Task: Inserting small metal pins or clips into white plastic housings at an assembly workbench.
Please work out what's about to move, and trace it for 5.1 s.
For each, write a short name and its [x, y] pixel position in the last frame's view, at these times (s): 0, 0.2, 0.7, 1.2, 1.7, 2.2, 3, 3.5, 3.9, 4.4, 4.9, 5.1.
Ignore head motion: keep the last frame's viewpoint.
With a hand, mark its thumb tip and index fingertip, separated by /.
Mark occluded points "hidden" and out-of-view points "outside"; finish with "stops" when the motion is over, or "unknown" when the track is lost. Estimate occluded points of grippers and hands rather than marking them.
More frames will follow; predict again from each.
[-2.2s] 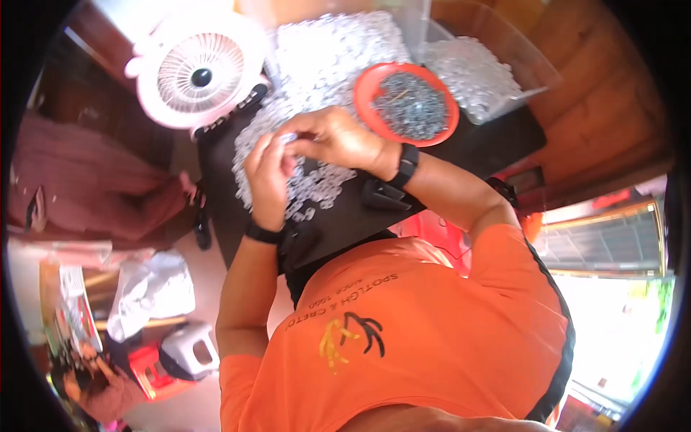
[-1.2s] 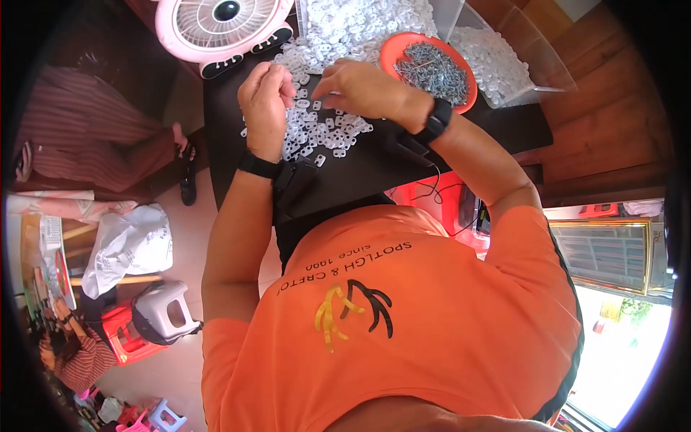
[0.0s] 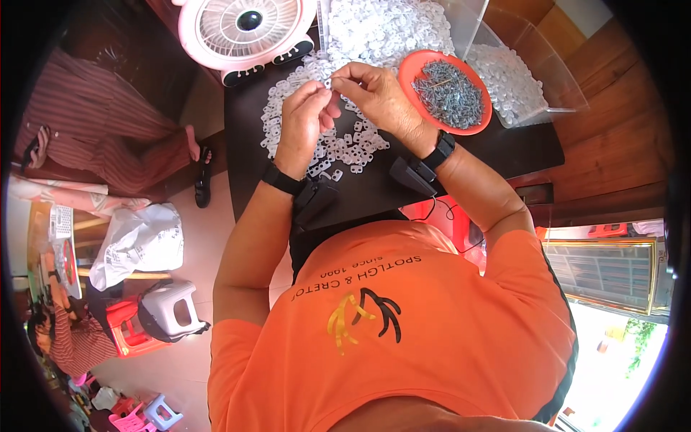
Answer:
white plastic housing: [328, 83] [324, 83] [324, 93] [323, 88] [328, 107] hidden hidden hidden hidden hidden hidden hidden
left hand: [323, 88]/[335, 98] [321, 89]/[330, 99] [315, 88]/[331, 100] [318, 92]/[326, 102] [322, 101]/[328, 113] [308, 89]/[317, 102] [313, 93]/[321, 107] [312, 94]/[320, 109] [317, 92]/[325, 107] [313, 88]/[323, 102] [322, 92]/[328, 104] [323, 93]/[328, 104]
right hand: [336, 83]/[333, 84] [333, 87]/[331, 89] [333, 94]/[328, 88] [330, 96]/[326, 90] [335, 101]/[329, 96] [419, 49]/[418, 45] [425, 74]/[425, 72] [417, 77]/[420, 77] [418, 74]/[425, 74] [423, 60]/[427, 60] [336, 72]/[334, 78] [331, 77]/[329, 87]

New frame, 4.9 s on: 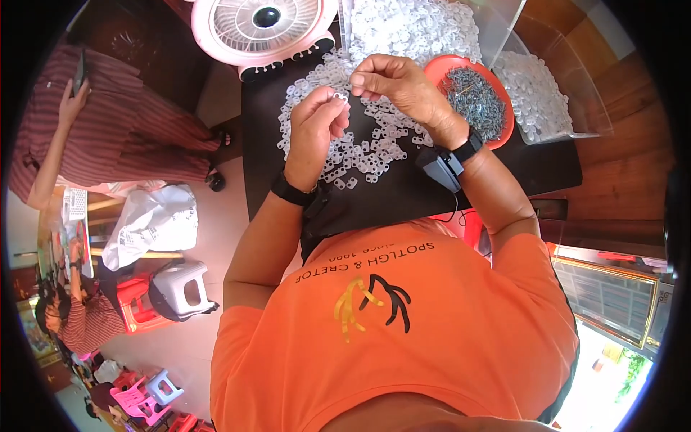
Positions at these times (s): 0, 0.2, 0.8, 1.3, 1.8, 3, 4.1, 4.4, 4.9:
white plastic plate with holes: [341, 97] [341, 100] [343, 101] [342, 102] [343, 104] [325, 92] [337, 97] [338, 99] [342, 101]
left hand: [340, 99]/[346, 111] [341, 101]/[346, 111] [342, 103]/[347, 114] [341, 104]/[346, 114] [345, 110]/[346, 124] [320, 94]/[329, 105] [335, 99]/[343, 111] [337, 101]/[341, 113] [340, 103]/[344, 116]
right hand: [355, 78]/[353, 84] [350, 84]/[347, 93] [350, 90]/[347, 96] [348, 93]/[347, 100] [348, 102]/[350, 102] [349, 96]/[337, 90] [355, 87]/[347, 85] stops

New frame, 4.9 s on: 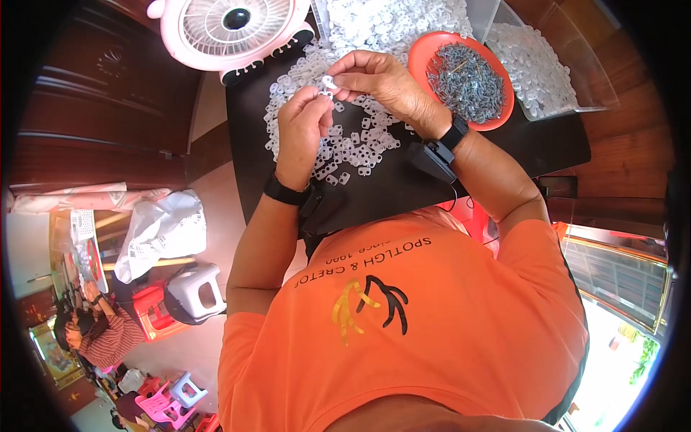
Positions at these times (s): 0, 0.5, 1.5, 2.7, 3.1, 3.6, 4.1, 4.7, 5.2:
white plastic housing: [328, 82] [328, 82] [327, 85] [326, 94] [329, 96] hidden hidden hidden hidden
left hand: [324, 96]/[330, 108] [326, 99]/[330, 111] [327, 99]/[334, 110] [317, 92]/[331, 98] [316, 93]/[333, 103] [319, 96]/[336, 106] [302, 92]/[319, 101] [299, 86]/[311, 92] [302, 84]/[313, 92]
right hand: [337, 79]/[330, 75] [337, 80]/[330, 75] [339, 83]/[328, 79] [331, 110]/[324, 86] [329, 110]/[323, 89] [331, 108]/[327, 98] [410, 10]/outside [366, 85]/[365, 79] [342, 104]/[344, 97]

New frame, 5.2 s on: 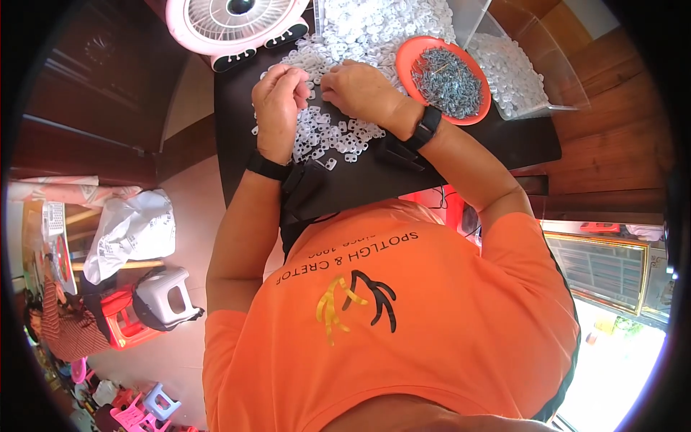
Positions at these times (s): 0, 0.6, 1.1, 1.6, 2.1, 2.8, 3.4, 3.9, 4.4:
left hand: [298, 71]/[307, 79] [299, 72]/[310, 80] [324, 84]/[326, 92] [313, 83]/[324, 94] [313, 82]/[325, 95] [313, 81]/[323, 88] [321, 87]/[326, 95] stops
right hand: [329, 96]/[331, 90] [327, 84]/[323, 79] [327, 77]/[325, 71] [326, 82]/[325, 82] [329, 89]/[327, 82] [329, 94]/[324, 81] [330, 98]/[324, 82] [328, 92]/[320, 77] [332, 96]/[322, 82]

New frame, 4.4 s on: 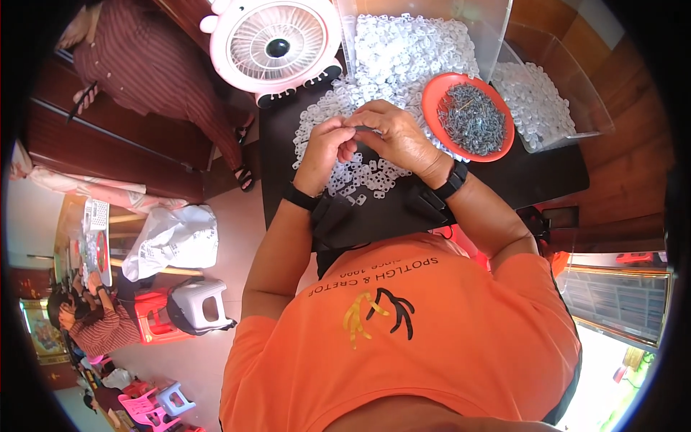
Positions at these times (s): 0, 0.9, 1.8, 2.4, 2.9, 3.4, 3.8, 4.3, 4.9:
left hand: [349, 129]/[355, 136] [328, 117]/[337, 128] [331, 116]/[338, 130] [335, 118]/[341, 132] [340, 122]/[344, 133] [342, 120]/[348, 133] [346, 124]/[351, 132] [354, 128]/[357, 138] [353, 130]/[355, 140]
right hand: [362, 136]/[353, 124] [380, 110]/[378, 100] [376, 133]/[374, 129] [455, 95]/[453, 86] [463, 114]/[462, 112] [443, 93]/[449, 95] [362, 115]/[362, 111] [363, 122]/[363, 122] [369, 123]/[366, 121]

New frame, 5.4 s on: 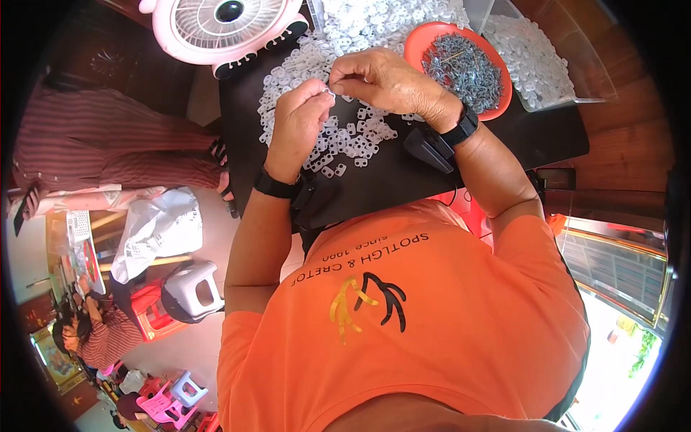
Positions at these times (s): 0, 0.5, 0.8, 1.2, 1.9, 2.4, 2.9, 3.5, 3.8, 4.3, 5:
white plastic plate with holes: [329, 92] [309, 81] [282, 73] [281, 70] [289, 72] [297, 76] [314, 79] [306, 80] [314, 83] [310, 81] [315, 82]
left hand: [329, 96]/[329, 108] [309, 82]/[313, 92] [279, 75]/[290, 83] [280, 73]/[290, 81] [288, 75]/[297, 85] [296, 78]/[304, 86] [308, 82]/[323, 88] [298, 81]/[314, 88] [310, 84]/[323, 93] [306, 82]/[317, 92] [316, 85]/[319, 97]
right hand: [341, 88]/[340, 84] [346, 68]/[343, 61] [357, 57]/[352, 50] [356, 72]/[353, 69] [359, 59]/[357, 55] [364, 85]/[368, 77] [335, 70]/[325, 74] [332, 82]/[323, 78] [331, 78]/[320, 71] [330, 76]/[320, 67] [333, 70]/[321, 65]

